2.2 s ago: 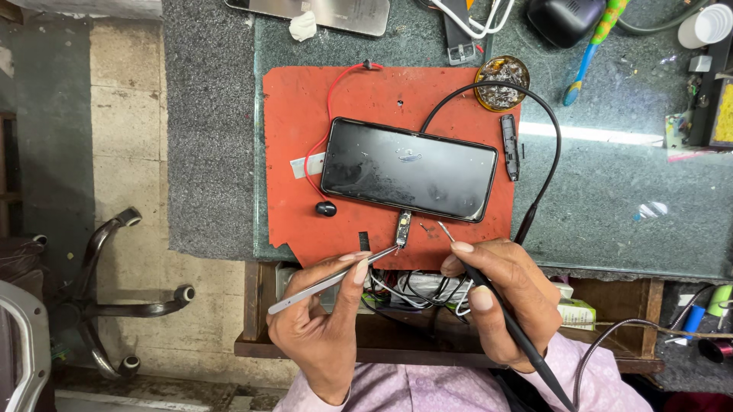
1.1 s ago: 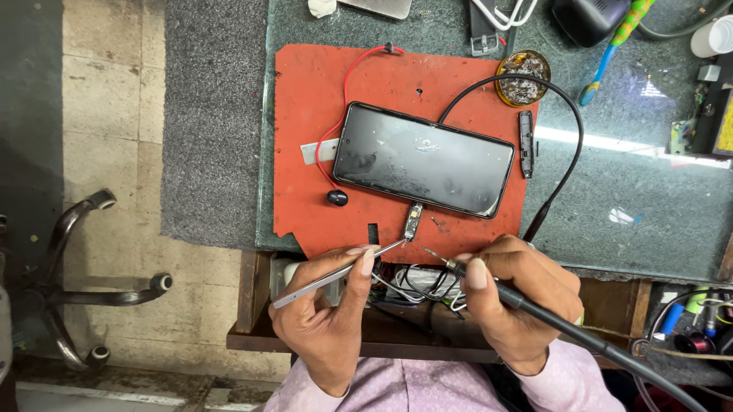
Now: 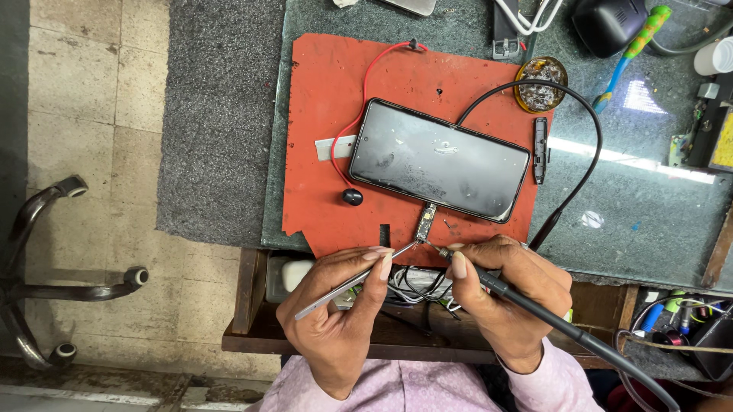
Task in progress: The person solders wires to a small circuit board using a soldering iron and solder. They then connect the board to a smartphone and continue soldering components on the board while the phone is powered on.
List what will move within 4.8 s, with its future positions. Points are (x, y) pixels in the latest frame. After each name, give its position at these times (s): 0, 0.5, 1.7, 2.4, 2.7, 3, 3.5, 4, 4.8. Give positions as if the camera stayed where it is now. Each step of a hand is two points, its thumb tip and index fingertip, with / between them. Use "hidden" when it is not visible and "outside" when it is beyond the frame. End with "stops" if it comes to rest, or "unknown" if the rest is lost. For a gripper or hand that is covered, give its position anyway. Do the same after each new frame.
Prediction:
metal tweezers: (355, 280) (355, 280) (389, 312) (357, 280) (357, 278) (361, 282) (361, 281) (356, 279) (355, 278)
black soldering iron: (550, 318) (549, 318) (565, 314) (566, 321) stops
left hand: (385, 266)/(374, 251) (385, 266)/(374, 251) (421, 283)/(403, 274) (387, 269)/(374, 256) (386, 265)/(373, 255) (389, 265)/(377, 255) (389, 265)/(376, 254) (384, 265)/(371, 254) (384, 265)/(370, 253)
right hand: (456, 253)/(468, 254) (456, 251)/(466, 251) (490, 249)/(492, 251) (489, 255)/(493, 261) (487, 256)/(492, 260) (486, 256)/(491, 258) stops

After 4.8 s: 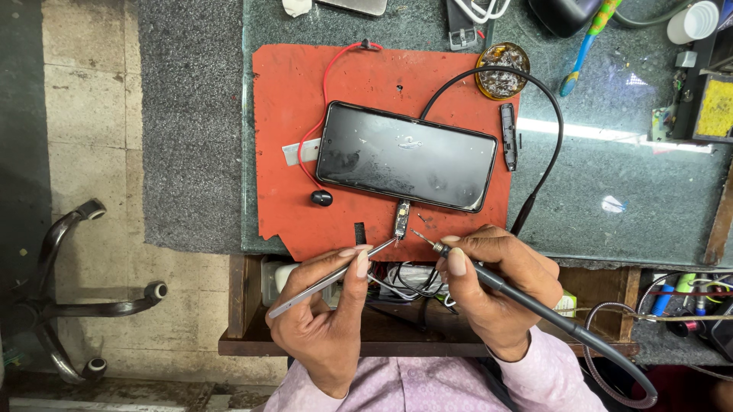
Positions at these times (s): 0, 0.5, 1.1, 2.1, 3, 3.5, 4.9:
metal tweezers: (332, 277) (332, 275) (243, 270) (272, 268) (325, 267) stops
black soldering iron: (535, 306) (535, 307) (528, 304) (526, 304) (530, 308) (529, 306) (513, 310)
left hand: (361, 263)/(345, 252) (359, 260)/(345, 248) (266, 250)/(253, 245) (296, 251)/(285, 242) (355, 253)/(341, 244) stops
right hand: (452, 246)/(460, 246) (452, 246)/(460, 246) (451, 244)/(460, 248) (449, 242)/(456, 247) (448, 245)/(457, 247) (447, 248)/(456, 246) (424, 249)/(438, 251)

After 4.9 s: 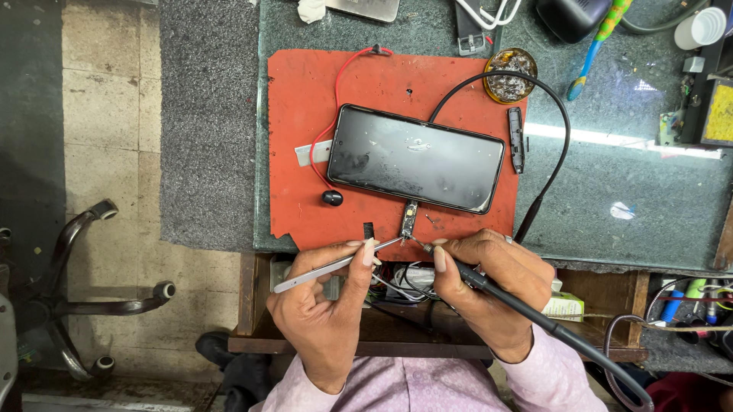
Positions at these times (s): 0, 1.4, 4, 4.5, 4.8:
metal tweezers: (338, 264) (226, 249) hidden hidden hidden
black soldering iron: (526, 309) (535, 304) (673, 370) (663, 365) (656, 350)
left hand: (367, 251)/(353, 244) (255, 227)/(240, 223) unknown
right hand: (436, 248)/(450, 250) (455, 237)/(470, 249) (651, 292)/(688, 280) (646, 290)/(679, 278) (642, 284)/(670, 272)

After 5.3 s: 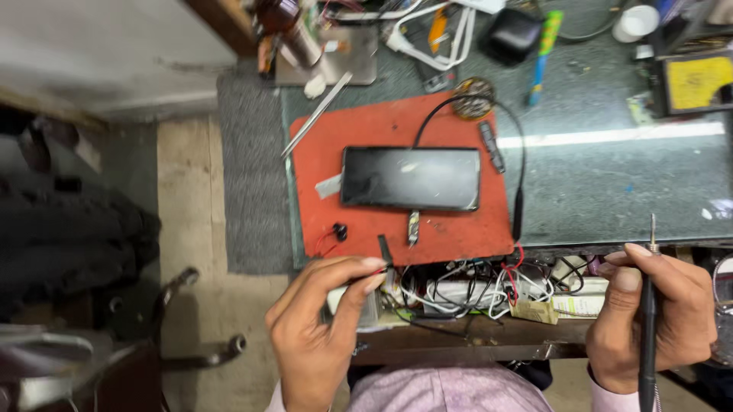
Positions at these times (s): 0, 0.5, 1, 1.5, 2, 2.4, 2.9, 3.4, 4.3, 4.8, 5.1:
black soldering iron: (648, 326) (482, 344) (436, 346) (438, 343) (441, 345) (443, 346) (470, 307) (471, 283) (471, 274) (450, 281) (447, 290)
red wire with black earbud: (325, 253) (277, 305) (279, 308) (284, 305) (287, 307) (297, 309) (287, 310) (346, 328) (359, 329) stops
left hand: (368, 278)/(362, 264) (329, 321)/(319, 310) (346, 325)/(335, 312) (349, 322)/(341, 312) (352, 322)/(344, 312) (353, 327)/(341, 314) (343, 307)/(330, 298) (350, 282)/(337, 276) (358, 277)/(342, 268) stops
right hand: (622, 264)/(630, 257) (438, 292)/(437, 280) (370, 319)/(378, 296) (364, 327)/(375, 292) (375, 319)/(380, 297) (384, 314)/(392, 294) (434, 278)/(454, 249) (407, 266)/(412, 244) (428, 266)/(434, 253) (395, 266)/(407, 256) (393, 275)/(400, 260)

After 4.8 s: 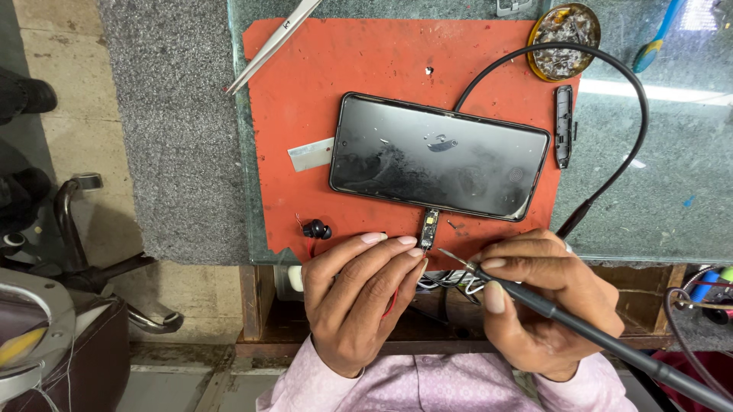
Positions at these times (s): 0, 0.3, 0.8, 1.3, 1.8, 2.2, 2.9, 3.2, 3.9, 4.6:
black soldering iron: (577, 327) (561, 330) (554, 333) (552, 335) (544, 337) stops
red wire with black earbud: (392, 303) (390, 306) (313, 248) stops
right hand: (495, 276)/(509, 263) (477, 278)/(494, 264) (470, 276)/(485, 263) (468, 278)/(484, 262) (463, 277)/(479, 264) stops

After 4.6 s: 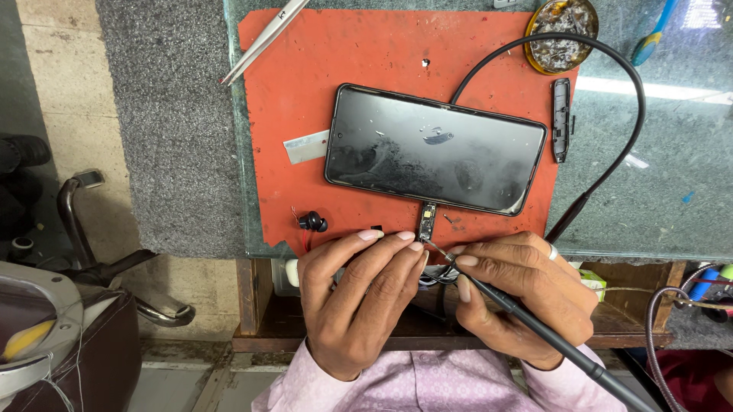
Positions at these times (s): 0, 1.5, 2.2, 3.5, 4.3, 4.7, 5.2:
black soldering iron: (541, 328) (556, 325) (557, 331) (559, 335) (544, 334) (539, 336) (535, 336)
red wire with black earbud: (310, 241) (390, 301) (392, 296) (393, 296) stops
right hand: (458, 270)/(475, 254) (480, 269)/(497, 254) (475, 268)/(493, 257) (470, 268)/(486, 260) (457, 271)/(476, 260) (455, 272)/(471, 261) (452, 272)/(469, 261)

